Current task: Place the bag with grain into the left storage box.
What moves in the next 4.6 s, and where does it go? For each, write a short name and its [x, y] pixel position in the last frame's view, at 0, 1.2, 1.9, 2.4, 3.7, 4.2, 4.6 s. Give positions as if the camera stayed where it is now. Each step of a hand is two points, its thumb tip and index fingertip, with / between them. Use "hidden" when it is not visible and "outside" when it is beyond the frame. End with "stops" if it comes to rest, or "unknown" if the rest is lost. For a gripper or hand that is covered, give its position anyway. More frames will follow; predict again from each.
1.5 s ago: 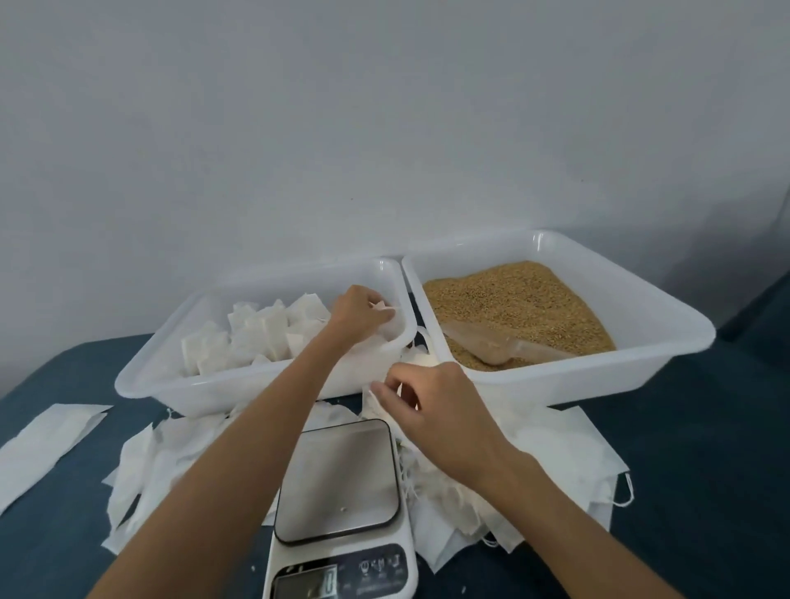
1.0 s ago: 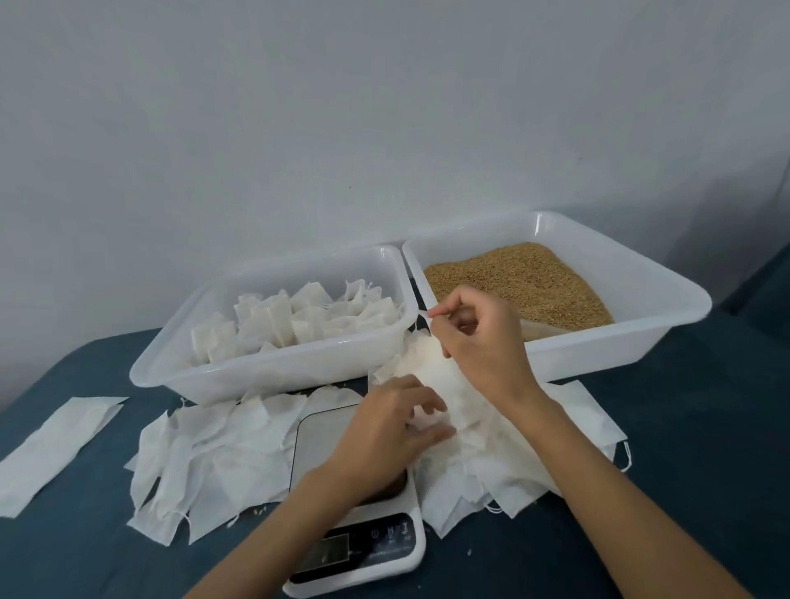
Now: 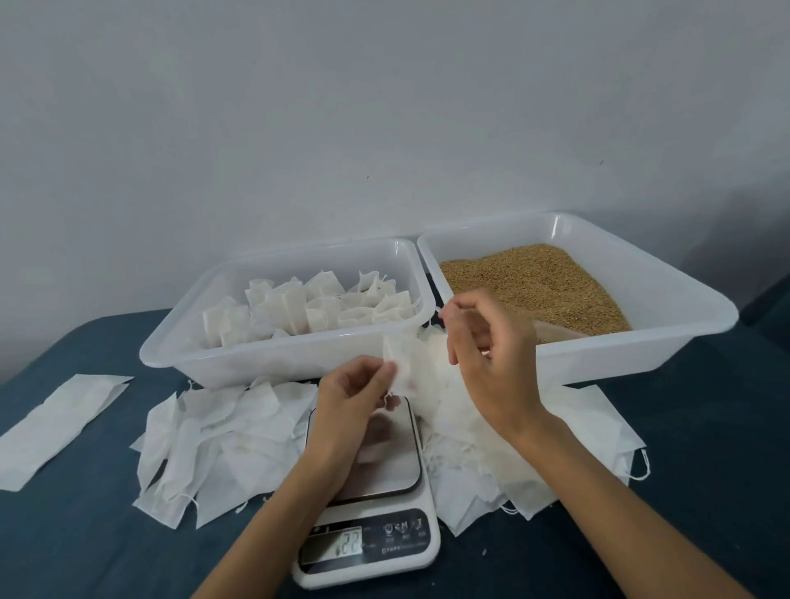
small white filter bag: [412, 371] [357, 374] [353, 366] [374, 368] [355, 385] [365, 381] [371, 398]
left hand: [393, 368]/[397, 384] [355, 383]/[361, 395] [353, 383]/[360, 401] [351, 386]/[359, 378] [323, 386]/[332, 370] [335, 387]/[342, 373] [407, 412]/[373, 343]
right hand: [449, 301]/[446, 318] [357, 389]/[369, 380] [393, 380]/[375, 374] [388, 359]/[378, 357] [370, 380]/[401, 416] [385, 360]/[408, 393] [376, 355]/[378, 373]

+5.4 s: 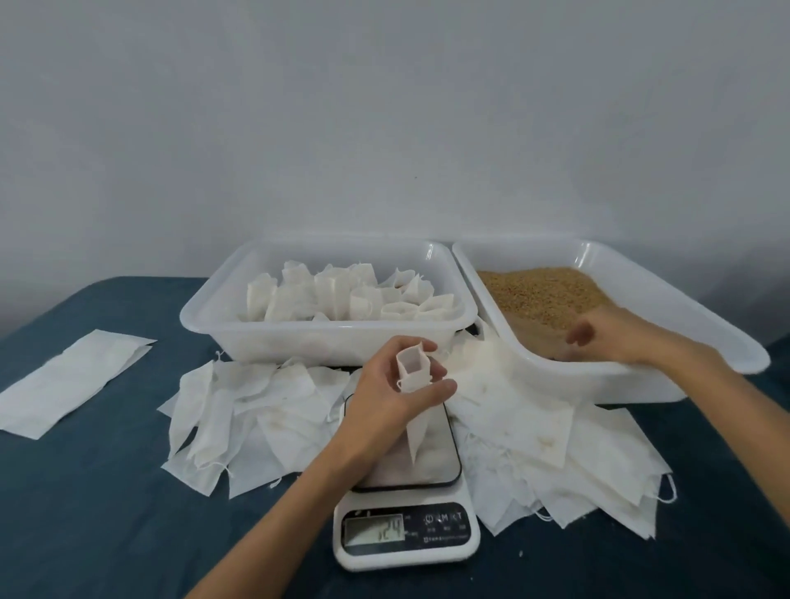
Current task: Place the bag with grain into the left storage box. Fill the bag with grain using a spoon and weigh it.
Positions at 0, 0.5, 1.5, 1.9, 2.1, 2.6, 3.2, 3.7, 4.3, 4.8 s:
clear plastic scoop: [551, 340] [556, 337] [544, 294] [528, 291] [506, 301] [487, 321] [478, 318] stops
right hand: [557, 357]/[567, 345] [585, 339]/[592, 339] [566, 322]/[572, 310] [559, 314]/[561, 303] [540, 320]/[532, 307] [531, 311]/[505, 292] [529, 298]/[498, 278] [526, 295]/[504, 270] [523, 297]/[500, 275] [521, 297]/[499, 276]

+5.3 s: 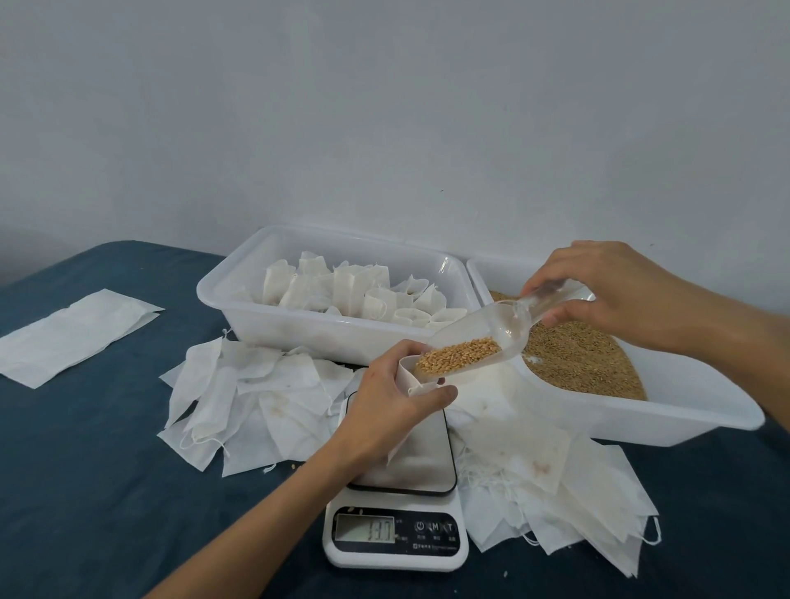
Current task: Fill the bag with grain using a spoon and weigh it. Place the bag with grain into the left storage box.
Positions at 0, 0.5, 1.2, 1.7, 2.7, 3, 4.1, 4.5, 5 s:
small white filter bag: [413, 396] [414, 397] [413, 398] [412, 398] [412, 400] [406, 403] [416, 294] [415, 316] [415, 316]
small white filter bag: hidden hidden hidden hidden hidden hidden [519, 425] [533, 437] [490, 368]
clear plastic scoop: [490, 335] [489, 334] [487, 336] [484, 343] [547, 365] [572, 374] stops
left hand: [455, 388]/[442, 358] [453, 388]/[443, 356] [452, 387]/[440, 357] [451, 387]/[444, 360] [450, 388]/[442, 364] [426, 364]/[443, 379] [419, 290]/[423, 281] [522, 461]/[529, 448] [450, 364]/[445, 378]
right hand: [539, 320]/[520, 295] [538, 317]/[518, 293] [537, 318]/[517, 294] [532, 346]/[522, 325] [562, 356]/[571, 359] [494, 337]/[497, 358] [575, 325]/[550, 340] [590, 324]/[559, 335] [512, 346]/[505, 352]

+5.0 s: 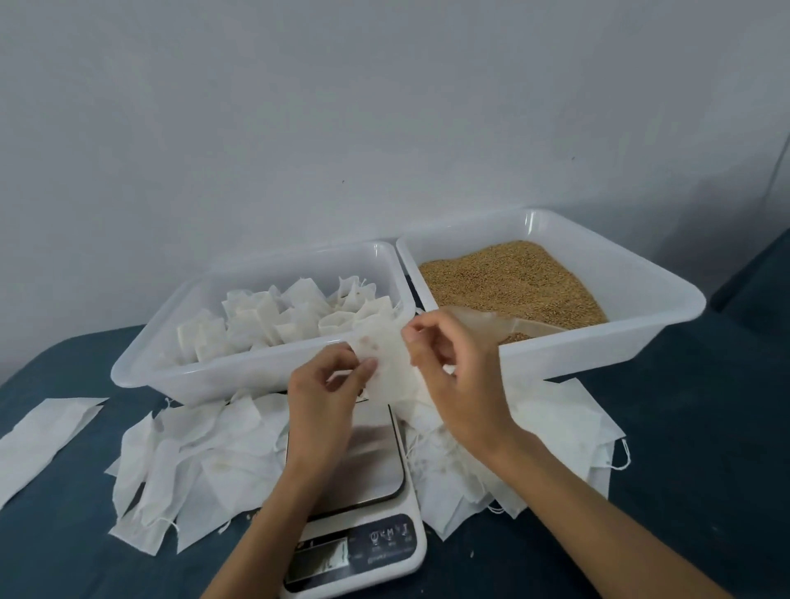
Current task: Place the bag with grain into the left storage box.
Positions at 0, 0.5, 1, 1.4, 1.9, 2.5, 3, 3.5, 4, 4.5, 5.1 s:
small white filter bag: [386, 361] [368, 361] [374, 376] [371, 369] [383, 367] [387, 377] [370, 381] [375, 379] [374, 377] [382, 376] [376, 364]
left hand: [372, 362]/[365, 379] [355, 367]/[337, 343] [346, 369]/[348, 352] [336, 354]/[343, 353] [376, 367]/[386, 369] [390, 378]/[392, 359] [381, 366]/[379, 387] [385, 373]/[391, 383] [383, 373]/[394, 378] [360, 358]/[367, 375] [340, 340]/[355, 364]
right hand: [409, 328]/[407, 335] [378, 372]/[373, 367] [394, 373]/[386, 364] [392, 382]/[398, 344] [374, 362]/[386, 370] [388, 368]/[389, 354] [373, 377]/[379, 380] [378, 365]/[387, 367] [372, 373]/[386, 360] [400, 358]/[404, 351] [381, 363]/[380, 369]

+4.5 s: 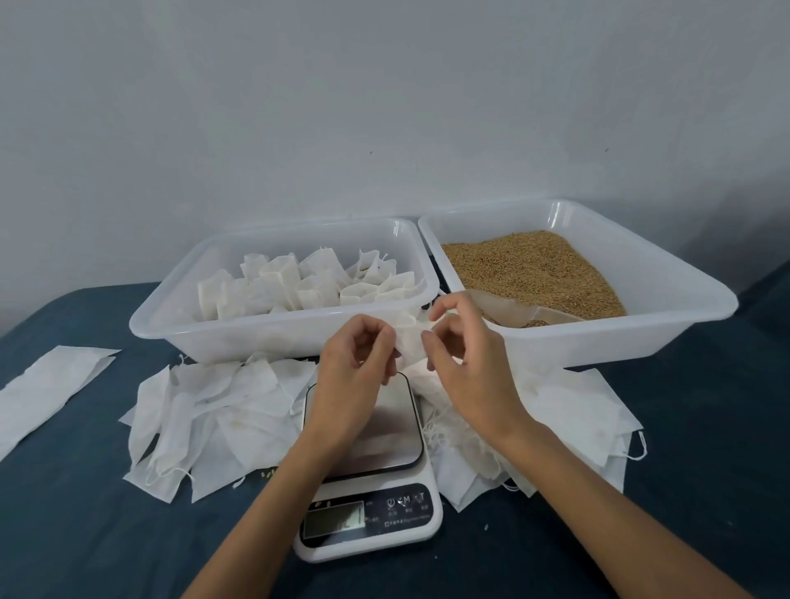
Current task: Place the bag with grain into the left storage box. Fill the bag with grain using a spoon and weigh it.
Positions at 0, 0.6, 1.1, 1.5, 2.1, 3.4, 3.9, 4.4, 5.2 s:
small white filter bag: [412, 346] [410, 332] [412, 330] [409, 330] [409, 325] [377, 354] [369, 350] [357, 353] [372, 363]
clear plastic scoop: [518, 312] [518, 312] [518, 312] [518, 312] [518, 312] [515, 308] [504, 302] [491, 276] [490, 265]
left hand: [385, 328]/[391, 346] [369, 308]/[382, 333] [386, 337]/[390, 322] [386, 338]/[389, 319] [380, 328]/[384, 310] [415, 350]/[402, 340] [405, 344]/[390, 330] [396, 350]/[382, 337] [414, 364]/[396, 339]
right hand: [427, 331]/[433, 324] [410, 334]/[408, 340] [417, 333]/[437, 332] [408, 333]/[442, 353] [431, 314]/[420, 333] [538, 326]/[548, 318] [512, 303]/[538, 303] [519, 276]/[517, 279] [525, 281]/[518, 277]

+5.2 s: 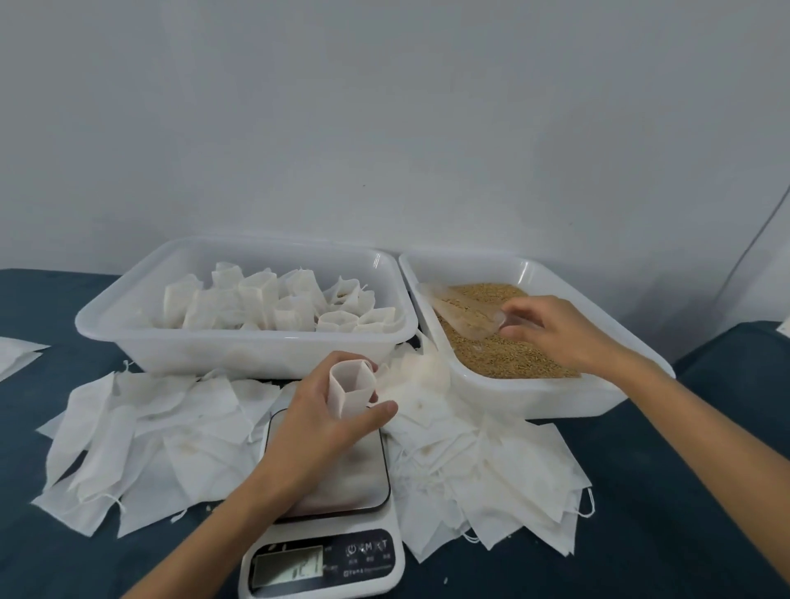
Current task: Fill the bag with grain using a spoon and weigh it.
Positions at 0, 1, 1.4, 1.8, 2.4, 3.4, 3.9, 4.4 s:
clear plastic scoop: [470, 314] [420, 350] [418, 348] stops
right hand: [500, 333]/[493, 327] [459, 345]/[435, 323] [460, 334]/[430, 313] [464, 336]/[431, 316] [461, 337]/[430, 317] [457, 332]/[428, 310] stops

